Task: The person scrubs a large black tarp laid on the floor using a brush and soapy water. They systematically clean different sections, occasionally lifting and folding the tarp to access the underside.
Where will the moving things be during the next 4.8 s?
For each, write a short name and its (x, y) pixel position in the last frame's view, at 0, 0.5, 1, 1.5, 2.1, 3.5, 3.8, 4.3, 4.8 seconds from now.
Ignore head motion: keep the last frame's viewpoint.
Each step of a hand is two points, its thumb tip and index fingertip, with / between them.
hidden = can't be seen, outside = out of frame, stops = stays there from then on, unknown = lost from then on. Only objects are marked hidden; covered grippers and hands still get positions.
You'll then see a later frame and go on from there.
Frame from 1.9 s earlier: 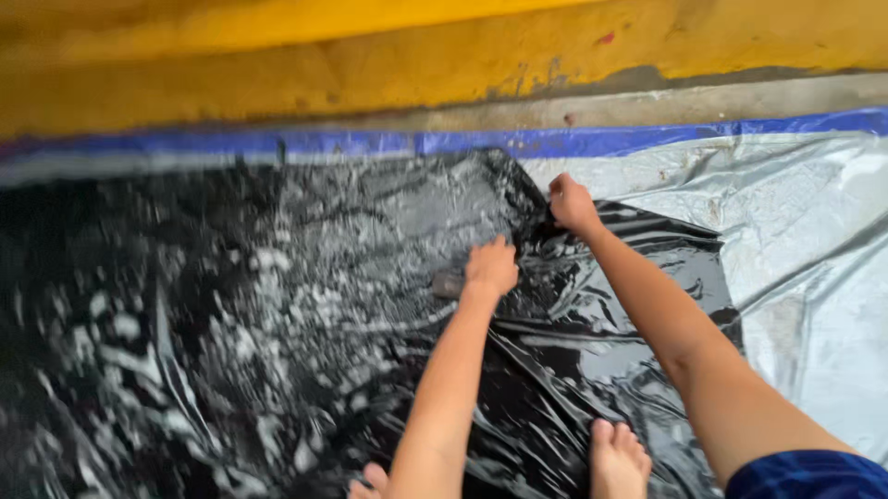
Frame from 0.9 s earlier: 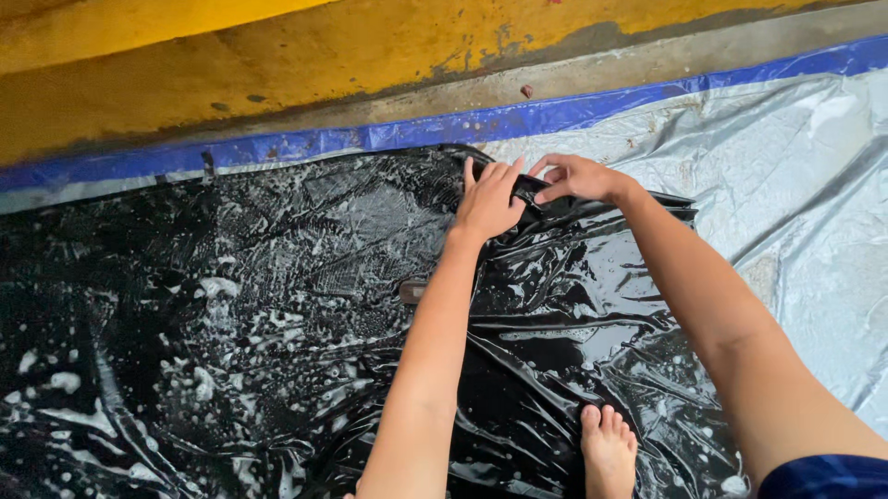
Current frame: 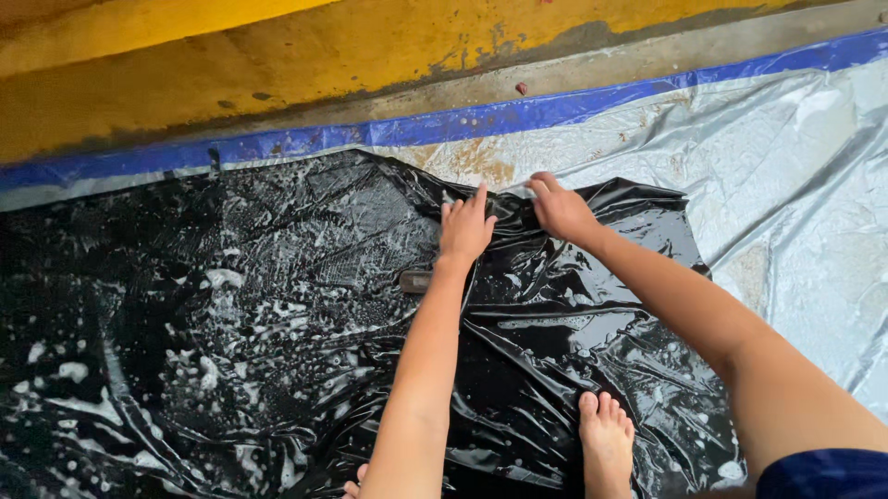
large black tarp: (354, 340) (349, 347) (361, 343) (368, 327) (359, 324) (362, 311) (364, 302) (347, 329) (356, 322)
left hand: (499, 223)/(486, 190) (501, 209)/(498, 203) (503, 181)/(494, 148) (507, 200)/(492, 147) (518, 209)/(485, 169) (531, 234)/(499, 182) (483, 274)/(462, 242) (522, 261)/(514, 231) (529, 264)/(527, 263)
right hand: (528, 204)/(521, 189) (527, 231)/(526, 221) (558, 141)/(570, 115) (617, 64)/(627, 49) (571, 160)/(583, 129) (542, 179)/(571, 138) (525, 204)/(545, 162) (518, 243)/(510, 219) (515, 246)/(514, 224)

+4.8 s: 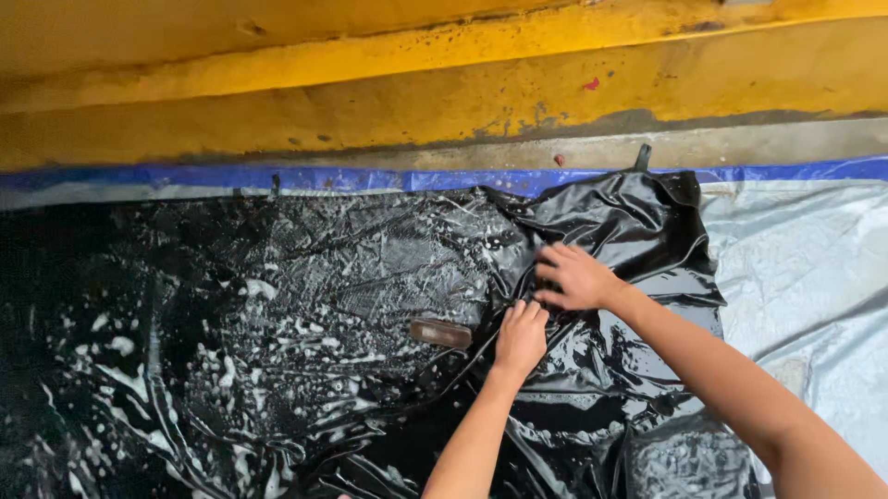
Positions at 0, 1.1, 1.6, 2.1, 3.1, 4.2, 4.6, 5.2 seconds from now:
large black tarp: (368, 347) (348, 375) (342, 371) (346, 376) (351, 367) (341, 377) stops
brown scrub brush: (440, 333) (432, 303) (483, 235) (499, 204) (529, 200) (481, 196) (450, 184) (501, 256)
left hand: (546, 327)/(545, 325) (535, 335)/(531, 318) (514, 329)/(486, 283) (524, 329)/(499, 285) (532, 336)/(498, 283) (516, 318)/(492, 278) (488, 329)/(446, 280) (519, 336)/(497, 285)
right hand: (536, 306)/(540, 283) (454, 325)/(431, 310) (495, 259)/(481, 238) (502, 226)/(489, 210) (540, 215)/(517, 196) (491, 210)/(472, 184) (453, 200)/(443, 165) (530, 271)/(503, 261)

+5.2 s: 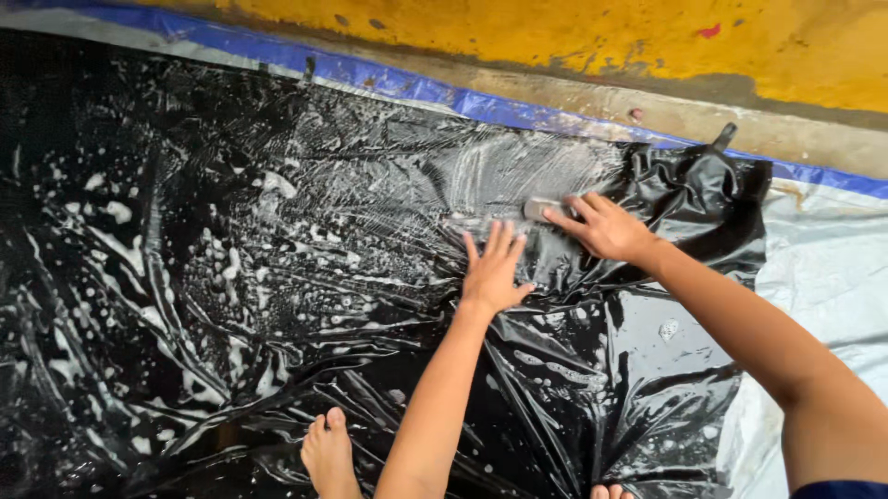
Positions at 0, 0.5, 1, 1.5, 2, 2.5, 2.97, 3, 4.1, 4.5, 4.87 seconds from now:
large black tarp: (354, 298) (365, 299) (370, 302) (357, 296) (343, 307) (346, 311) (343, 304) (344, 304) (356, 303) (378, 294) (396, 290)
brown scrub brush: (549, 212) (648, 152) (633, 184) (544, 209) (441, 231) (460, 147) (429, 207) (432, 235) (602, 173) (703, 150) (684, 163)
left hand: (536, 297)/(525, 242) (577, 297)/(590, 259) (607, 301)/(615, 268) (562, 281)/(543, 248) (480, 279)/(456, 254) (474, 285)/(436, 253) (485, 295)/(439, 256) (486, 296)/(439, 256) (566, 295)/(574, 263) (638, 295)/(643, 258) (650, 287)/(643, 243)
right hand: (569, 235)/(542, 218) (646, 178)/(639, 143) (640, 207)/(618, 176) (555, 232)/(538, 209) (456, 249)/(437, 236) (463, 168)/(450, 140) (449, 220)/(423, 209) (448, 244)/(415, 237) (608, 197)/(595, 174) (696, 174)/(703, 138) (680, 193)/(677, 171)

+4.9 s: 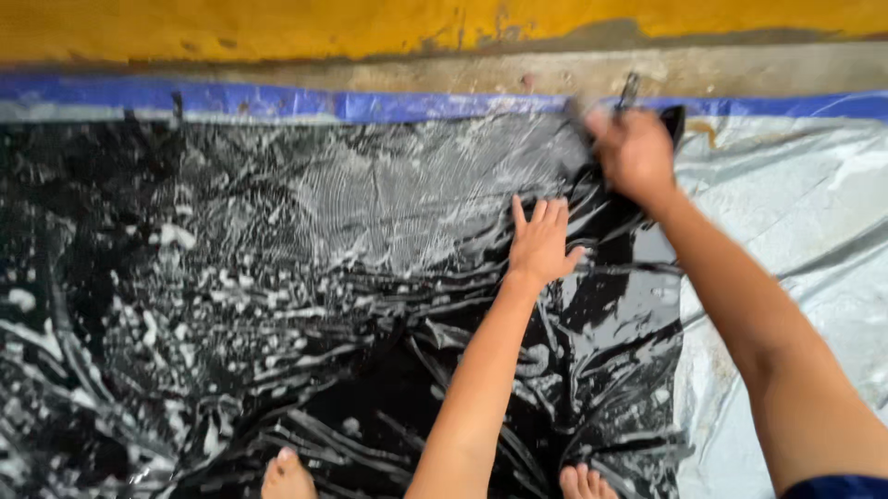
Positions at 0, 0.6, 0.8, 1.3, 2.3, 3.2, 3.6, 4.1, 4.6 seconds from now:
large black tarp: (326, 312) (345, 297) (339, 301) (335, 302) (333, 302) (284, 334) (284, 334) (311, 328) (343, 315)
brown scrub brush: (588, 121) (646, 85) (626, 114) (675, 81) (571, 163) (422, 199) (434, 167) (552, 177) (636, 159)
left hand: (583, 255)/(569, 211) (602, 249)/(578, 195) (606, 254)/(581, 196) (607, 261)/(579, 193) (566, 237)/(549, 181) (469, 278)/(429, 243) (469, 281)/(435, 249) (551, 281)/(545, 251) (621, 271)/(623, 244)
right hand: (591, 153)/(583, 131) (633, 110)/(642, 71) (621, 149)/(623, 114) (659, 104)/(677, 69) (575, 190)/(563, 171) (443, 216)/(411, 204) (441, 207)/(415, 191) (562, 201)/(541, 185) (638, 183)/(626, 157)

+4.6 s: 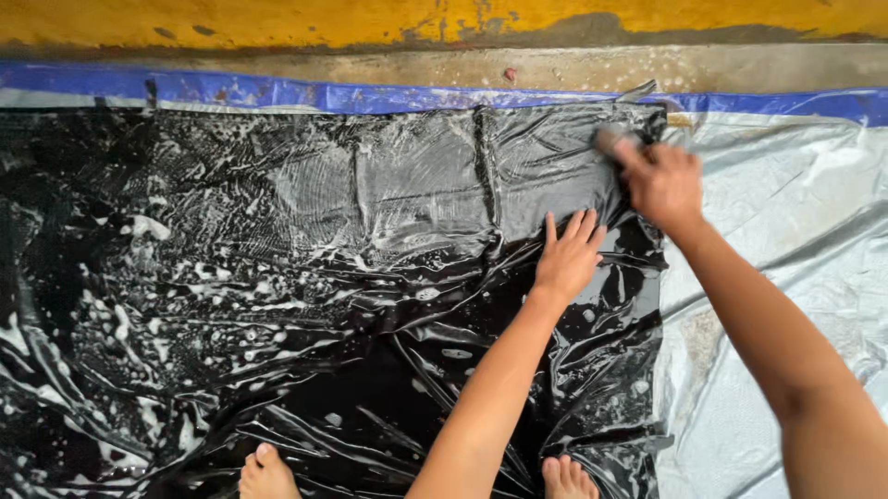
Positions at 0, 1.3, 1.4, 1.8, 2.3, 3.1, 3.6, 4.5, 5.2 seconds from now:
large black tarp: (326, 305) (355, 290) (352, 289) (357, 278) (351, 276) (323, 301) (324, 310) (316, 306) (300, 317)
brown scrub brush: (619, 147) (601, 145) (636, 120) (659, 100) (642, 82) (589, 230) (644, 205) (619, 222) (486, 220)
left hand: (605, 259)/(607, 233) (590, 241)/(587, 207) (588, 242)/(587, 201) (587, 240)/(587, 198) (590, 242)/(592, 200) (574, 279)/(580, 262) (585, 320)/(593, 305) (507, 304)/(515, 291) (446, 315)/(407, 257)
right hand: (621, 171)/(609, 146) (593, 178)/(589, 147) (620, 151)/(624, 109) (639, 126)/(648, 85) (625, 111)/(632, 72) (599, 257)/(581, 237) (639, 230)/(637, 196) (611, 248)/(613, 214) (503, 245)/(484, 228)

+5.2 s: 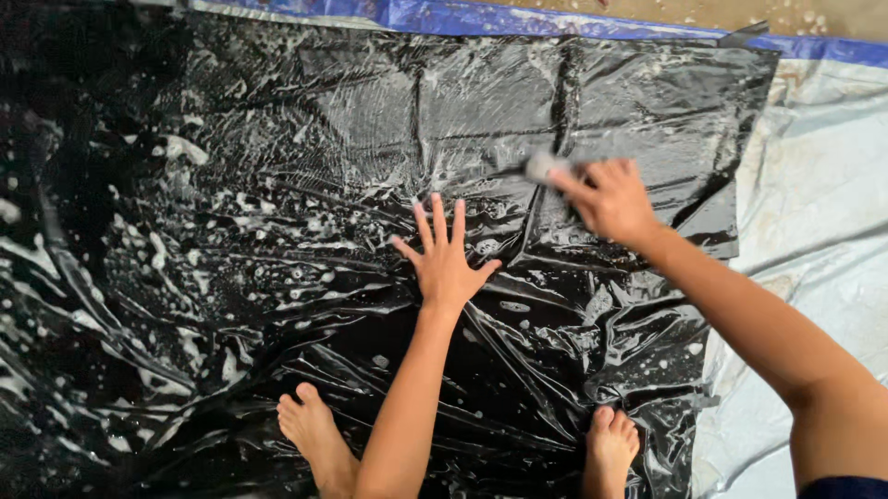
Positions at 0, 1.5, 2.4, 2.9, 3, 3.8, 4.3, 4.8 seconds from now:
large black tarp: (347, 263) (320, 319) (328, 352) (319, 348) (326, 344) (361, 338) (378, 354) (389, 360)
brown scrub brush: (554, 173) (431, 236) (481, 240) stops
left hand: (497, 271)/(461, 208) (435, 301)/(420, 263) (457, 319)/(457, 317) (482, 365)/(488, 354) (494, 369)/(505, 341) (527, 350)/(523, 338) (586, 347)/(587, 341) (634, 370)/(636, 349)
right hand: (563, 201)/(546, 182) (465, 207)/(454, 174) (477, 329)/(487, 326) (484, 375)/(491, 370) (493, 377)/(492, 363) (543, 357)/(544, 349) (595, 352)/(593, 339) (653, 355)/(657, 338)

